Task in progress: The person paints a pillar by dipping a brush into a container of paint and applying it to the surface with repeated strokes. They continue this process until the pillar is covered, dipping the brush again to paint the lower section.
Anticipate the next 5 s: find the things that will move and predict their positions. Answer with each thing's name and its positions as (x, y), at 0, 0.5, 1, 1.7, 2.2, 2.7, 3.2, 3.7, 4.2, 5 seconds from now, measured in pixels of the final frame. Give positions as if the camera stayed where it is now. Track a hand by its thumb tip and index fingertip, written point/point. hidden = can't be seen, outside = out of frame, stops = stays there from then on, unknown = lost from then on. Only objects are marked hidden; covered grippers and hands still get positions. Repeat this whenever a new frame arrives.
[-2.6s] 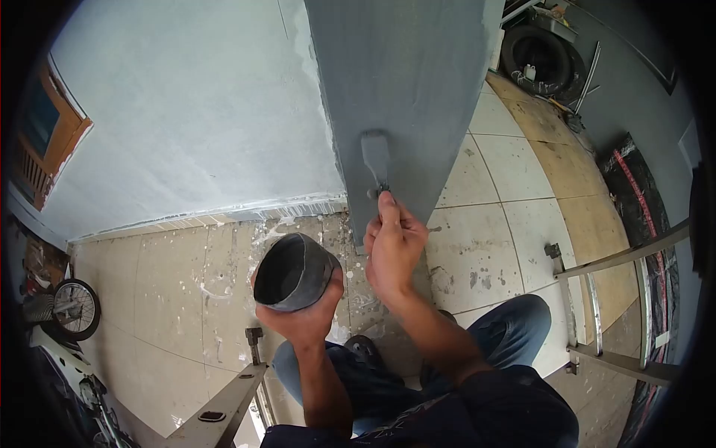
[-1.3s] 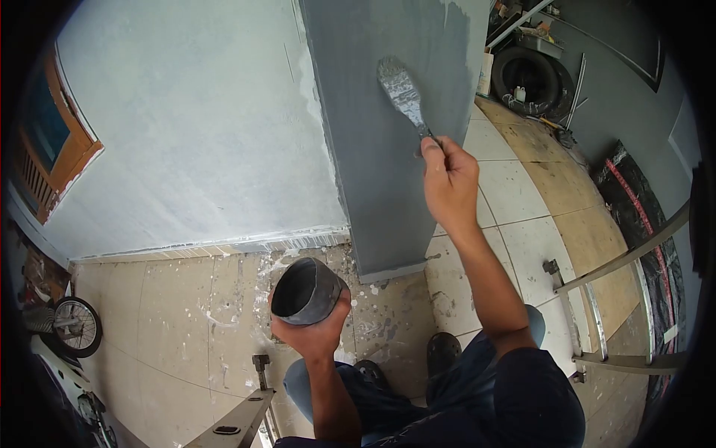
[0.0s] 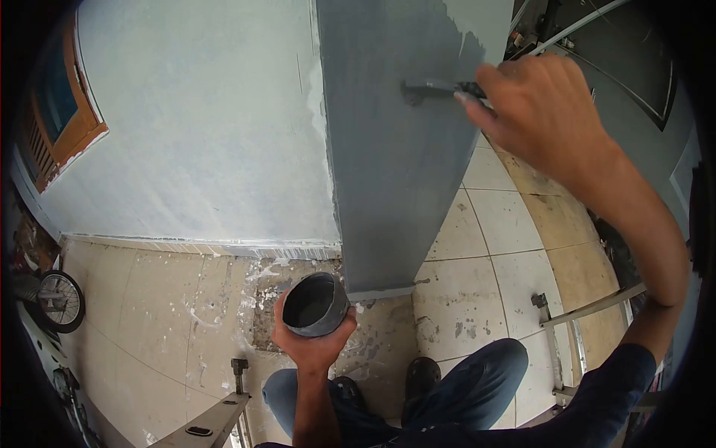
round gray paint container: (315, 305) (312, 306) (318, 302) (330, 305) (333, 312) (330, 314) (333, 311) (333, 311) (334, 308) (337, 287)
gray paintbrush: (445, 90) (422, 182) (574, 20) (547, 27) (500, 163) (494, 163) (526, 93) (501, 164) (545, 47) outside
left hand: (349, 311)/(302, 287) (345, 312)/(297, 289) (351, 309)/(310, 285) (361, 310)/(318, 287) (363, 318)/(317, 291) (363, 322)/(316, 292) (365, 318)/(320, 289) (365, 319)/(321, 289) (365, 316)/(320, 287) (367, 295)/(323, 270)
right hand: (471, 99)/(495, 84) (464, 205)/(470, 193) (559, 21)/(580, 22) (561, 50)/(578, 44) (525, 187)/(533, 175) (525, 196)/(531, 189) (546, 128)/(563, 125) (524, 186)/(533, 178) (561, 76)/(585, 82) outside

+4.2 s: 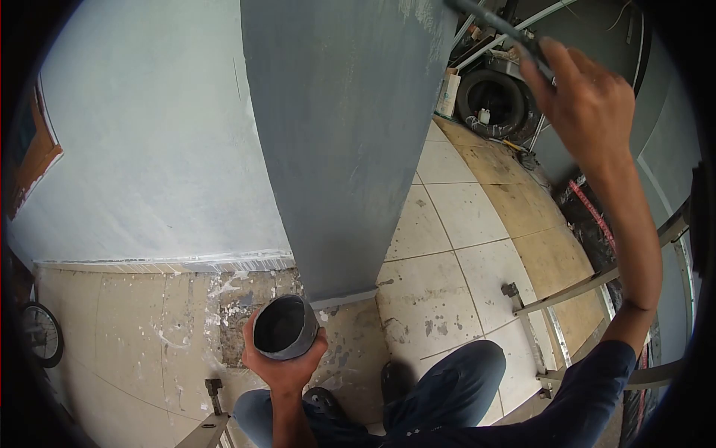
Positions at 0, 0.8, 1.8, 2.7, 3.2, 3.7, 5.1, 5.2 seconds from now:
round gray paint container: (285, 327) (287, 304) (282, 314) (280, 319) (293, 315) (291, 318) (297, 323) (298, 322)
gray paintbrush: (501, 26) outside outside (325, 107) (282, 7) outside (373, 139) (372, 29)
left hand: (319, 333)/(268, 306) (320, 311)/(271, 287) (317, 318)/(266, 297) (310, 322)/(258, 302) (324, 320)/(273, 299) (324, 324)/(274, 302) (328, 330)/(275, 307) (328, 329)/(277, 305)
right hand: (520, 56)/(549, 62) outside (489, 45)/(490, 20) (385, 116)/(386, 93) (385, 44)/(362, 25) outside (420, 140)/(429, 123) (400, 20)/(432, 2)

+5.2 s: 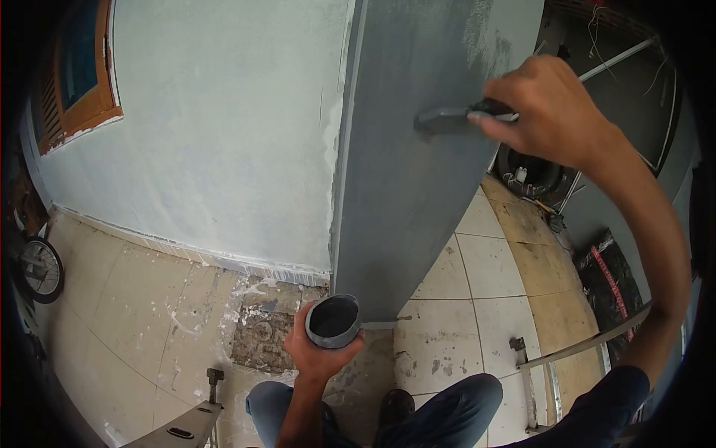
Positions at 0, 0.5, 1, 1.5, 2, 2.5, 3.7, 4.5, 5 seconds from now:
round gray paint container: (333, 321) (329, 322) (330, 322) (326, 328) (329, 330) (329, 338) (332, 340) (331, 339) (325, 323)
gray paintbrush: (461, 114) (423, 173) (417, 194) (411, 213) (500, 172) (413, 279) (518, 161) (410, 291) (456, 230)
left hand: (357, 332)/(318, 303) (354, 333)/(317, 305) (353, 332)/(315, 302) (351, 337)/(313, 304) (353, 340)/(316, 305) (356, 349)/(317, 312) (356, 350)/(319, 313) (357, 351)/(324, 312) (354, 334)/(319, 301)
right hand: (481, 114)/(503, 104) (468, 216)/(460, 196) (458, 131)/(478, 123) (444, 250)/(437, 232) (504, 197)/(505, 178) (437, 299)/(431, 284) (513, 172)/(519, 154) (413, 300)/(417, 311) (460, 243)/(456, 271)

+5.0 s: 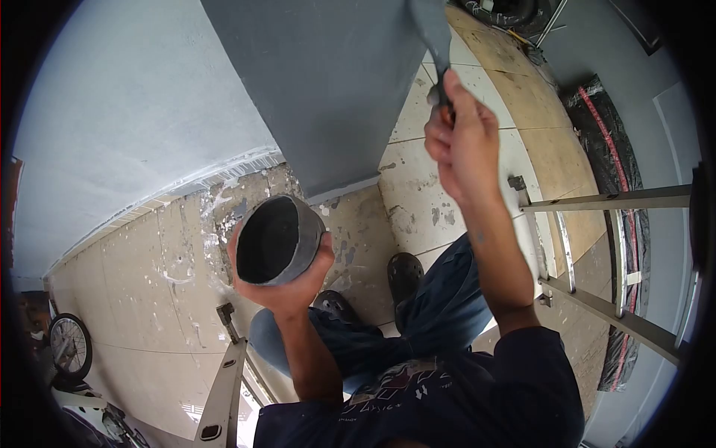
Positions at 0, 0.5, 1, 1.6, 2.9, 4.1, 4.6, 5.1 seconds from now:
gray paintbrush: (439, 50) (413, 94) (409, 113) (459, 40) (408, 142) (465, 60) (404, 146) outside
right hand: (450, 70)/(451, 116) (426, 109)/(425, 142) (415, 137)/(415, 169) (467, 49)/(465, 88) (412, 161)/(415, 175) (467, 97)/(468, 100) (421, 167)/(430, 166) unknown

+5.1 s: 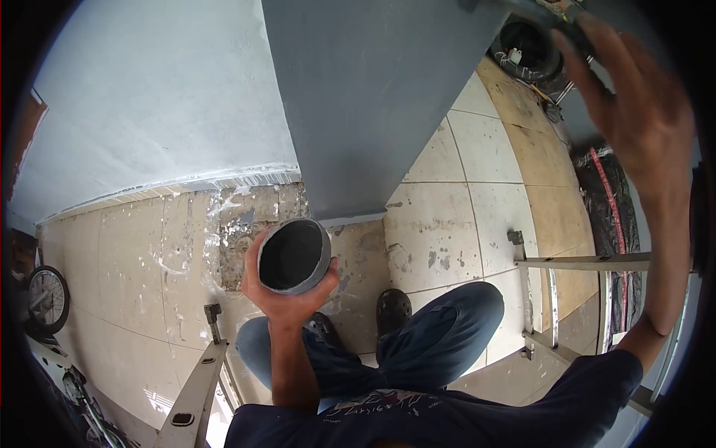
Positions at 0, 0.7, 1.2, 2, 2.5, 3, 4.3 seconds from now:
round gray paint container: (294, 256) (298, 241) (293, 239) (296, 241) (292, 245) (297, 243) (314, 263)
gray paintbrush: (535, 13) (509, 14) outside outside (385, 104) hidden (333, 257)
left hand: (328, 264)/(271, 228) (330, 250)/(280, 219) (325, 248)/(280, 218) (330, 251)/(279, 221) (328, 254)/(276, 223) (331, 253)/(280, 222) (337, 276)/(286, 232)
right hand: (577, 50)/(575, 18) (558, 70)/(573, 35) (583, 95)/(581, 46) (585, 46)/(592, 10) (469, 152)/(452, 116) unknown

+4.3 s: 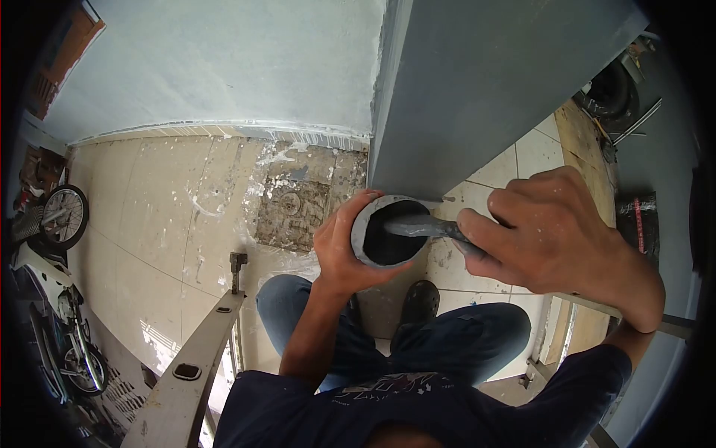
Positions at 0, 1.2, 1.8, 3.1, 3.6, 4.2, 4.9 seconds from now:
round gray paint container: (390, 232) (443, 217) (473, 181) (375, 185) (375, 174) (360, 172) (366, 178)
gray paintbrush: (434, 228) (542, 218) (556, 182) (590, 72) hidden hidden hidden
left hand: (408, 252)/(373, 193) (465, 246)/(441, 177) (494, 217)/(470, 146) (407, 211)/(373, 157) (405, 198)/(373, 148) (394, 194)/(358, 146) (398, 202)/(363, 153)
right hand: (479, 258)/(479, 223) (575, 232)/(580, 221) (590, 200)/(584, 194) (617, 125)/(635, 99) unknown

